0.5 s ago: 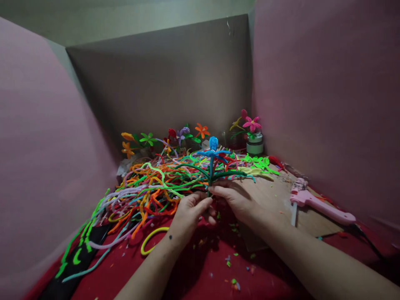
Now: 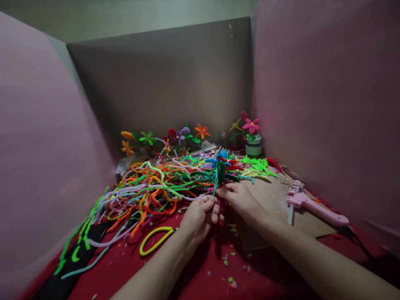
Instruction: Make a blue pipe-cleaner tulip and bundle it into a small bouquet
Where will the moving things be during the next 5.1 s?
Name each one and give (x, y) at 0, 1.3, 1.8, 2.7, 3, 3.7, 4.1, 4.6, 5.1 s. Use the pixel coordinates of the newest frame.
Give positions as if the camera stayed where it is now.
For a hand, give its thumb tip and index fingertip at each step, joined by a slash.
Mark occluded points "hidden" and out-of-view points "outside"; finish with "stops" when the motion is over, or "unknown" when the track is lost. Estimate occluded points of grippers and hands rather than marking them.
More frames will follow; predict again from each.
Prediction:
blue pipe-cleaner flower with green stem: (219, 170) (220, 177) (221, 180) (223, 179) (223, 178) (223, 178) (224, 178) (222, 181) (221, 184)
scissors with red and yellow handles: (160, 238) (160, 238) (170, 243) (201, 247) (208, 242) (209, 234) (208, 233) (194, 237) hidden
left hand: (217, 197)/(216, 203) (214, 199)/(216, 204) (182, 214)/(181, 212) (211, 249)/(213, 263) (217, 244)/(223, 260) (221, 234)/(223, 245) (223, 232)/(217, 246) (208, 241)/(204, 248) unknown

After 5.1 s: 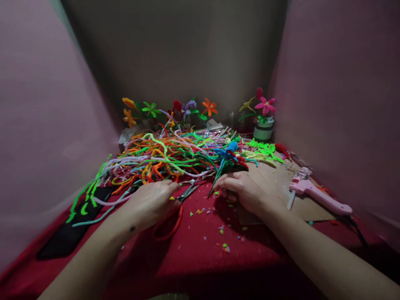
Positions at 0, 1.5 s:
right hand: (220, 186)/(216, 190) (219, 200)/(211, 188)

